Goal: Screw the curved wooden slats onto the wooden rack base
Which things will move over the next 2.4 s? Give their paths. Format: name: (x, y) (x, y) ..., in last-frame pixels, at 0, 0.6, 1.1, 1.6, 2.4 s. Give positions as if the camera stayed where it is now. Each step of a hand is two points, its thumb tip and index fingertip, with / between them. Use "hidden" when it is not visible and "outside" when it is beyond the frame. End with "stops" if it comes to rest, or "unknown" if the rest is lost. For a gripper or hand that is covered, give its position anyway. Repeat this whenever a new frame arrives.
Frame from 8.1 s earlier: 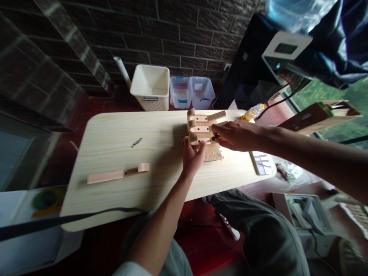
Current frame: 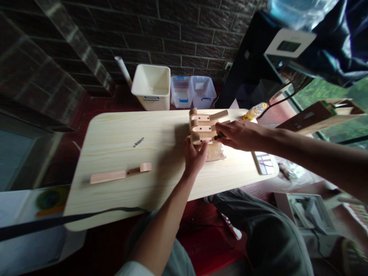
yellow and black screwdriver: hidden (219, 135) (218, 138) (215, 149) hidden
left hand: (204, 142)/(198, 137) (204, 141)/(198, 138) (205, 142)/(197, 138) (206, 150)/(200, 146) (196, 173)/(191, 169)

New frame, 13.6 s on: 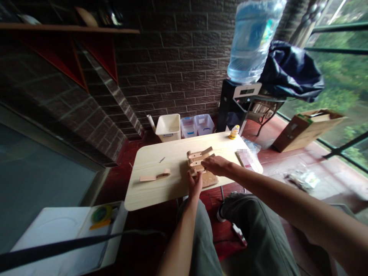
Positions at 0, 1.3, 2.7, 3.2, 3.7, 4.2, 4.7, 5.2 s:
yellow and black screwdriver: hidden hidden hidden (232, 174) (234, 174) (234, 173) (234, 172) (232, 165)

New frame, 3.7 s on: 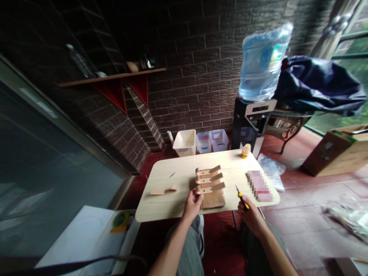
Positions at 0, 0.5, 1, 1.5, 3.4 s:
yellow and black screwdriver: (241, 199) (242, 198) (241, 196) (239, 189) hidden
left hand: (202, 192)/(201, 188) (204, 193)/(202, 190) (205, 191)/(203, 188) (208, 187)/(205, 184) (209, 186)/(208, 183)

